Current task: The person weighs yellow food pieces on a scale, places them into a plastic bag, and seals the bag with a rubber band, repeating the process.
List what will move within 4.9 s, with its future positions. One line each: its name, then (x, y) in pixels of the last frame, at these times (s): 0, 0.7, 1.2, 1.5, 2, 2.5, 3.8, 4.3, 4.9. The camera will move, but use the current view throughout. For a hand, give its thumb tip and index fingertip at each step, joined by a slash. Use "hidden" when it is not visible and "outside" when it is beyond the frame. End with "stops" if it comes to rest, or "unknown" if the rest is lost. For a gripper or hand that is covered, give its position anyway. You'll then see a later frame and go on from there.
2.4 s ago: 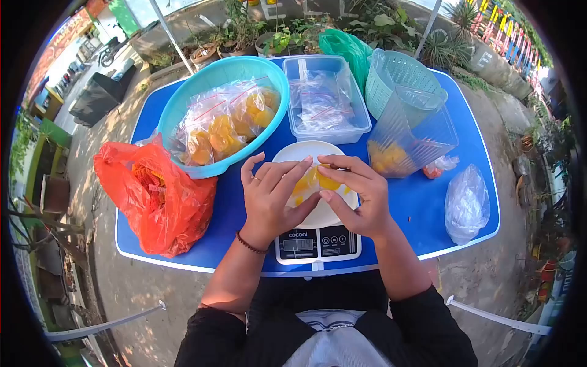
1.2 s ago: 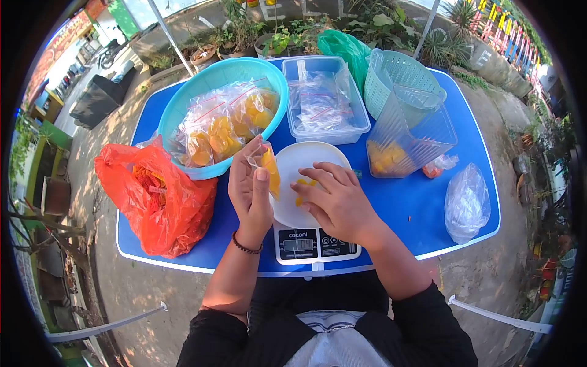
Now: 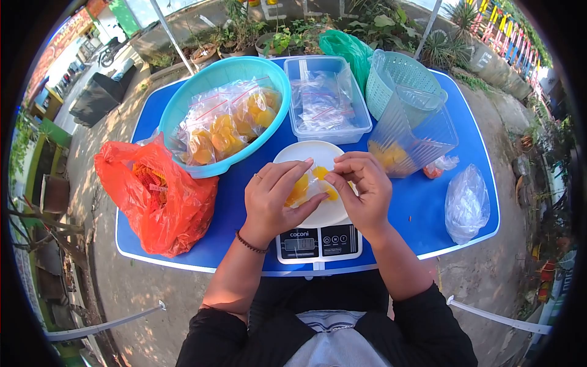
small clear zip bag with yellow chips: (299, 188) (283, 177) (289, 179) (291, 181) (311, 189) (311, 190) (292, 181) (292, 181) (310, 188)
few yellow chips: (320, 172) (326, 194) (324, 195) (328, 188) (338, 176) (323, 187) hidden hidden hidden
left hand: (321, 194)/(312, 160) (301, 176)/(282, 145) (308, 180)/(290, 150) (311, 182)/(294, 154) (329, 198)/(316, 166) (328, 197)/(315, 167) (313, 184)/(291, 154) (313, 186)/(293, 155) (324, 195)/(315, 166)
right hand: (330, 175)/(334, 163) (316, 197)/(317, 191) (321, 201)/(325, 192) (324, 196)/(324, 192) (340, 173)/(341, 161) (331, 186)/(327, 179) (315, 205)/(310, 200) (318, 196)/(318, 189) (324, 187)/(322, 177)

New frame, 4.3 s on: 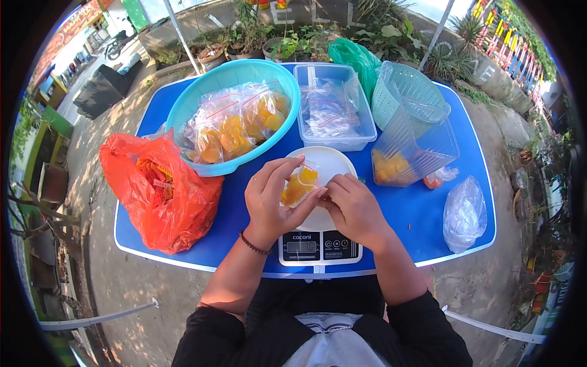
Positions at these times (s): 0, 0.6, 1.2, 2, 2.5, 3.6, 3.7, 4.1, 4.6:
small clear zip bag with yellow chips: (299, 184) (316, 192) (328, 186) (325, 185) (325, 192) (321, 180) (321, 177) (305, 157) (250, 122)
left hand: (319, 190)/(301, 159) (328, 199)/(323, 170) (313, 185)/(317, 174) (313, 182)/(313, 178) (312, 181)/(308, 181) (314, 182)/(300, 155) (315, 181)/(299, 154) (291, 170)/(286, 156) (249, 157)/(243, 131)
right hand: (322, 201)/(322, 194) (330, 191)/(329, 182) (342, 180)/(341, 174) (336, 185)/(337, 179) (341, 185)/(344, 183) (328, 190)/(346, 154) (328, 190)/(350, 154) (312, 179)/(314, 156) (266, 132)/(257, 115)

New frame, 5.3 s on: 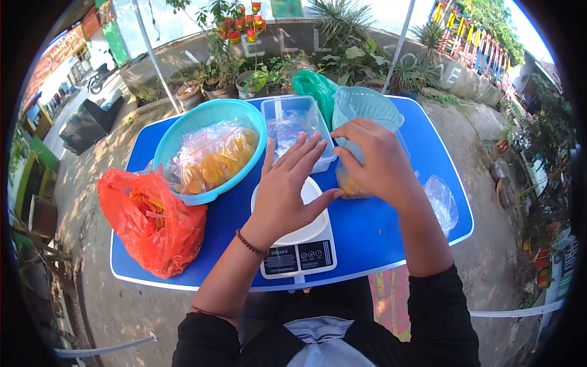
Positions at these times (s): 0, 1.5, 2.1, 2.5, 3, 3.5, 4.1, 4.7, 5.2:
tall clear ribbed plastic container: (365, 165) (379, 188) (377, 187) (376, 188) (365, 176) (367, 167) stops
handful of yellow chips: hidden hidden hidden hidden (380, 160) (318, 190) (281, 203) (275, 208) (274, 207)
left hand: (333, 193)/(324, 143) (382, 221)/(403, 175) (378, 220)/(399, 170) (377, 217)/(394, 160) (376, 189)/(362, 128) (268, 166)/(269, 142) (258, 202)/(264, 181) (247, 199)/(260, 181) (244, 199)/(259, 182)
right hand: (341, 151)/(338, 136) (345, 201)/(342, 191) (346, 200)/(335, 191) (360, 192)/(350, 184) (377, 162)/(368, 155) (319, 189)/(303, 180) (284, 206)/(274, 199) (292, 196)/(283, 186) (291, 195)/(282, 186)

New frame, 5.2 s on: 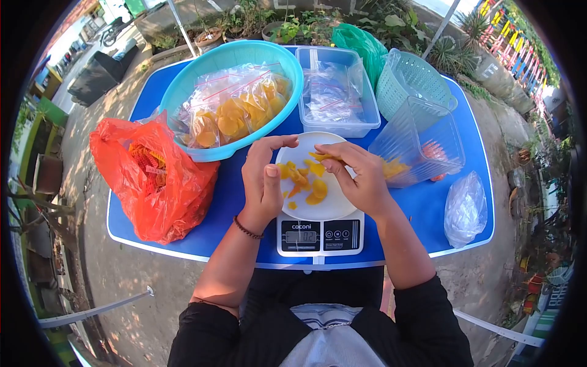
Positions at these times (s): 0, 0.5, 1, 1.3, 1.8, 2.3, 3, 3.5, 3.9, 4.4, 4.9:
handful of yellow chips: (308, 176) (322, 194) stops
left hand: (273, 163)/(291, 140) (271, 164)/(288, 139) (267, 166)/(288, 141) (259, 164)/(286, 139) (258, 164)/(287, 141) (259, 162)/(286, 141) (260, 164)/(288, 141) (316, 196)/(313, 148) (412, 182)/(406, 108) (461, 163)/(443, 110) (275, 176)/(300, 152)
right hand: (328, 162)/(319, 149) (332, 155)/(323, 147) (330, 160)/(320, 152) (340, 150)/(332, 145) (332, 159)/(328, 157) (335, 157)/(330, 154) (334, 158)/(328, 155) (330, 161)/(325, 154) (417, 132)/(413, 113) (446, 134)/(449, 117) (285, 204)/(285, 179)

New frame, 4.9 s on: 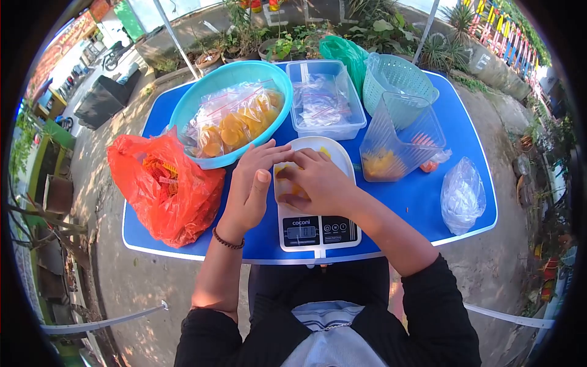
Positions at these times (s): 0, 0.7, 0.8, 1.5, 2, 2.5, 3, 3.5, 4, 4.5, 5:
small clear zip bag with red seal line: hidden hidden hidden hidden (307, 134) (304, 157) (303, 157) (302, 158) (310, 164) (309, 161) (302, 162)
left hand: (266, 169)/(291, 153) (331, 100)/(322, 88) (338, 96)/(322, 88) (330, 98)/(327, 94) (304, 132)/(301, 118) (298, 158)/(294, 157) (302, 171)/(301, 172) (304, 171)/(301, 170) (317, 176)/(315, 162) (307, 165)/(303, 158) (316, 184)/(319, 173)
right hand: (284, 202)/(282, 179) (313, 109)/(318, 102) (316, 108)/(321, 102) (324, 109)/(326, 105) (317, 140)/(310, 136) (324, 162)/(321, 154) (319, 173)/(319, 168) (320, 170)/(317, 169) (317, 181)/(319, 173) (329, 166)/(332, 164) (320, 171)/(318, 161)

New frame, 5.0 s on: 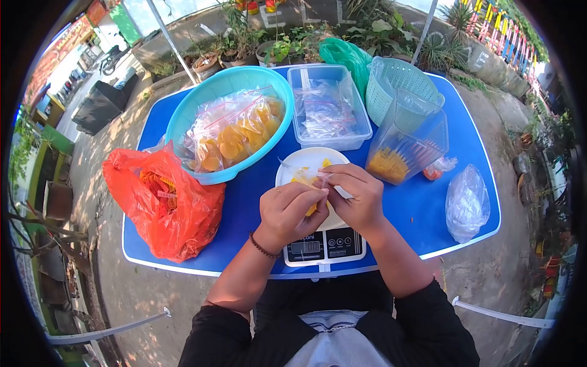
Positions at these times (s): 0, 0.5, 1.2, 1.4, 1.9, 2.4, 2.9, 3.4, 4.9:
small clear zip bag with red seal line: (306, 177) (317, 184) (319, 190) (320, 192) (299, 177) (286, 170) (294, 176) (308, 191) (274, 179)
handful of yellow chips: (312, 198) (312, 198) (312, 198) (312, 198) (312, 198) (315, 197) (321, 187) (327, 180) (306, 194)
left hand: (321, 200)/(324, 190) (321, 196)/(325, 164) (322, 199)/(327, 160) (320, 200)/(328, 164) (302, 184)/(297, 161) (310, 173)/(276, 144) (311, 178)/(295, 156) (324, 192)/(313, 172) (294, 173)/(275, 154)
right hand: (325, 186)/(322, 176) (320, 191)/(317, 180) (327, 185)/(325, 179) (322, 191)/(324, 186) (321, 186)/(320, 170) (319, 202)/(311, 191) (326, 179)/(322, 169) (329, 173)/(330, 164) (308, 212)/(299, 197)

